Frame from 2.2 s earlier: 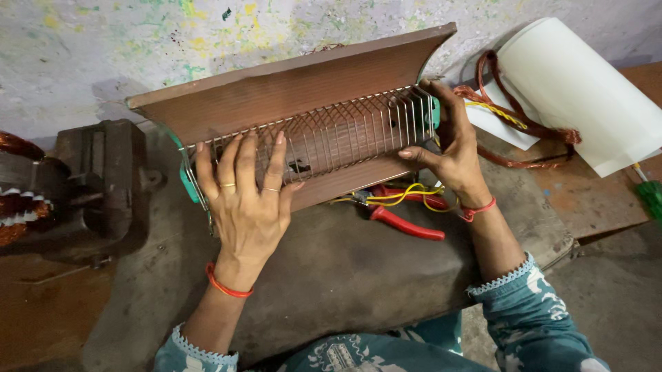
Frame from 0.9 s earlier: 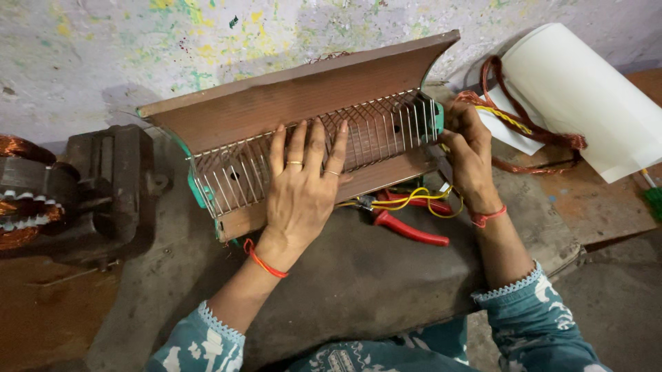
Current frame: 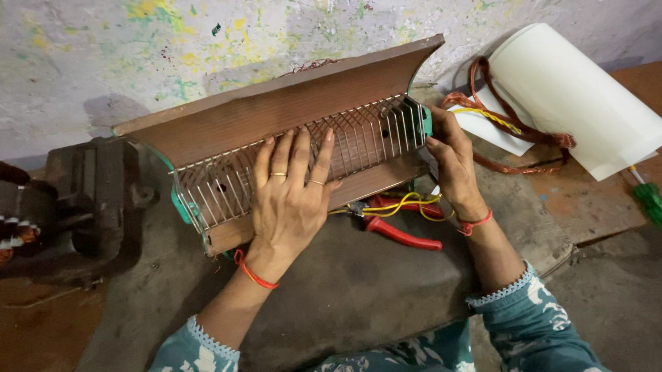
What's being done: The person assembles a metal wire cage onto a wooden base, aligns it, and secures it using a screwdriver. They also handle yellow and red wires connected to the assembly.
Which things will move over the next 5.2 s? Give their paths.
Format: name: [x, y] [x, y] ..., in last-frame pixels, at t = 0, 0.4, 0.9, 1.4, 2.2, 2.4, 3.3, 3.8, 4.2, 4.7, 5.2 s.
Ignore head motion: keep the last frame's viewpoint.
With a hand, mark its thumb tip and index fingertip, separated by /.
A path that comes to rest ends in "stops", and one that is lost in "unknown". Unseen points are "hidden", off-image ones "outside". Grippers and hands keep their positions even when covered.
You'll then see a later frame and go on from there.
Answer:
left hand: [338, 178]/[329, 132] [340, 177]/[329, 132] [340, 174]/[329, 129] [334, 171]/[329, 130] [332, 169]/[329, 131] [332, 170]/[328, 133] [330, 173]/[328, 134] [315, 174]/[330, 141] [317, 176]/[332, 144] stops
right hand: [433, 146]/[422, 110] [425, 144]/[417, 113] [429, 135]/[425, 119] [424, 134]/[418, 111] [426, 132]/[423, 106] [425, 133]/[421, 109] [425, 134]/[422, 117] [433, 140]/[434, 116] [430, 133]/[419, 116] [425, 134]/[418, 130] [425, 137]/[419, 129]

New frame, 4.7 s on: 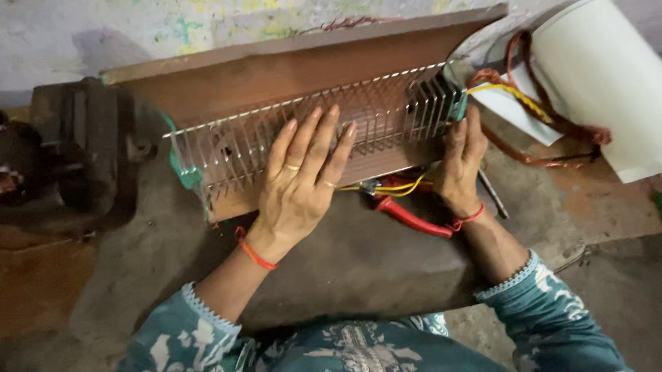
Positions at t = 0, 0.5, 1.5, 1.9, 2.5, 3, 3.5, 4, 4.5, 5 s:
metal wire cage: [316, 126] [323, 136] [324, 133] [319, 136] [325, 135] [324, 138] [321, 135] [321, 128] [320, 131] [324, 133]
curved wooden base with green ends: [311, 99] [316, 108] [321, 106] [317, 105] [324, 106] [318, 105] stops
thin metal rod tool: [492, 192] [492, 192] [492, 192] [492, 192] [492, 192] [492, 192] [492, 192] [492, 192] [504, 196] [501, 182]
left hand: [332, 160]/[349, 123] [334, 166]/[352, 124] [331, 163]/[350, 121] [338, 163]/[344, 108] [343, 154]/[346, 107] [349, 163]/[349, 107] [351, 166]/[349, 105] [359, 197]/[350, 100] [356, 191]/[349, 97] [361, 192]/[355, 100]
right hand: [458, 123]/[448, 116] [456, 126]/[449, 115] [458, 128]/[457, 111] [460, 126]/[450, 117] [472, 124]/[457, 122] [489, 131]/[488, 137] [501, 150]/[501, 142] [487, 154]/[489, 144] [491, 180]/[492, 165] [524, 170]/[526, 147]

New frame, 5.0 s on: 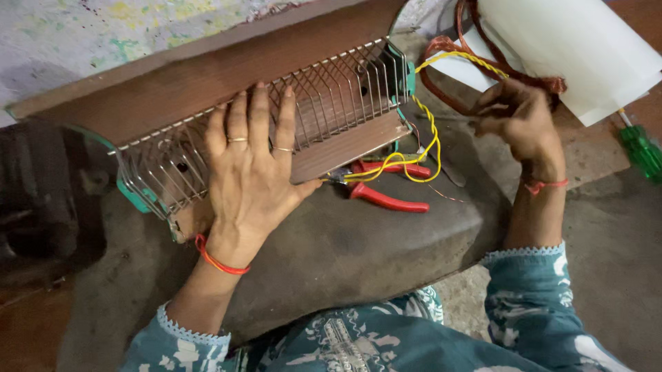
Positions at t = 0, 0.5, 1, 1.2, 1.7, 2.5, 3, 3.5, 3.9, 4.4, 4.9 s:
metal wire cage: [261, 124] [254, 119] [250, 96] [250, 96] [253, 101] [261, 118] [256, 120] stops
curved wooden base with green ends: [248, 97] [241, 90] [238, 77] [237, 75] [240, 85] [245, 87] [242, 91] [232, 82] stops
red-handled pliers: [374, 185] [374, 185] [361, 193] [358, 191] [383, 207] [382, 178] stops
twisted yellow wire: [424, 157] [424, 157] [417, 165] [412, 166] [385, 149] stops
left hand: [319, 179]/[286, 87] [312, 176]/[274, 74] [308, 159]/[255, 44] [308, 159]/[257, 45] [306, 157]/[256, 44] [311, 174]/[276, 76] [309, 173]/[277, 83] [332, 171]/[312, 114] [296, 154]/[345, 154] [339, 179]/[337, 181] [325, 145]/[280, 81]
right hand: [477, 131]/[475, 109] [458, 130]/[468, 118] [369, 213]/[361, 195] [359, 219]/[353, 196] [389, 223]/[359, 196] [341, 192]/[327, 182] [338, 229]/[321, 211] [347, 133]/[349, 126] [336, 180]/[324, 167] [395, 113]/[394, 103] [418, 73]/[420, 73]

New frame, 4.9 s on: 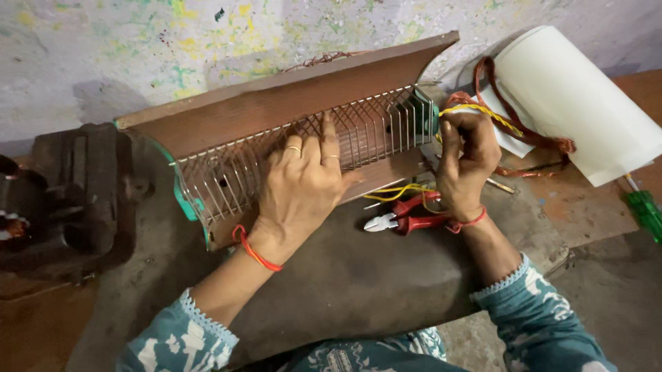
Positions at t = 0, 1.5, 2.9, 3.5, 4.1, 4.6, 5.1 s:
left hand: [357, 177]/[327, 119] [345, 173]/[320, 121] [349, 167]/[319, 121] stops
right hand: [448, 122]/[450, 123] [444, 131]/[449, 127] [440, 130]/[444, 130] [434, 132]/[439, 131] [430, 125]/[438, 129] [434, 122]/[441, 128] [436, 123]/[449, 127]

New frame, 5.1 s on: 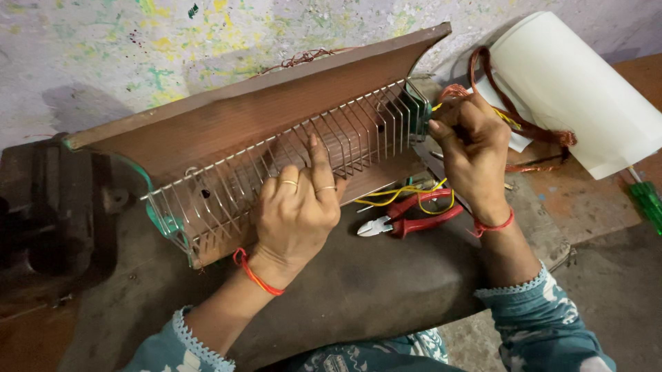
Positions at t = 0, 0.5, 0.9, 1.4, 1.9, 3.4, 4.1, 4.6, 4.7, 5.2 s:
right hand: [433, 127]/[446, 131] [432, 129]/[449, 138] [432, 123]/[445, 134] [429, 123]/[442, 136] [428, 123]/[446, 135] [422, 129]/[440, 122] [430, 126]/[435, 121] [429, 125]/[433, 123] [427, 125]/[433, 121] [426, 117]/[434, 117]

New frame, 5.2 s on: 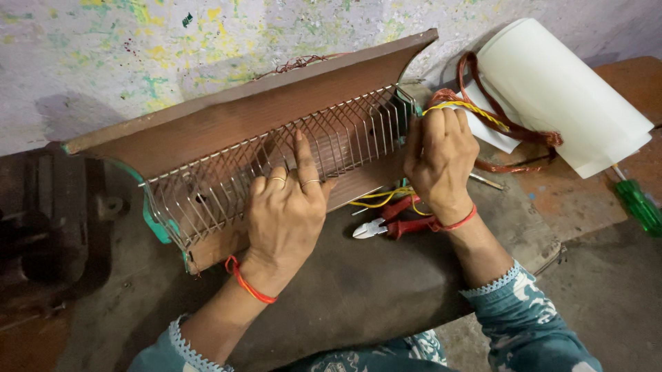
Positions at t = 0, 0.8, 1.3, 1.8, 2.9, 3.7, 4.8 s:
left hand: [331, 183]/[299, 134] [327, 187]/[298, 136] [328, 188]/[300, 138] [309, 177]/[301, 139] [348, 202]/[325, 156] [341, 201]/[340, 176] [362, 224]/[358, 218]
right hand: [419, 121]/[426, 122] [418, 127]/[426, 127] [421, 123]/[429, 134] [419, 123]/[430, 135] [490, 112]/[471, 137] [448, 210]/[427, 197] [433, 198]/[420, 180]

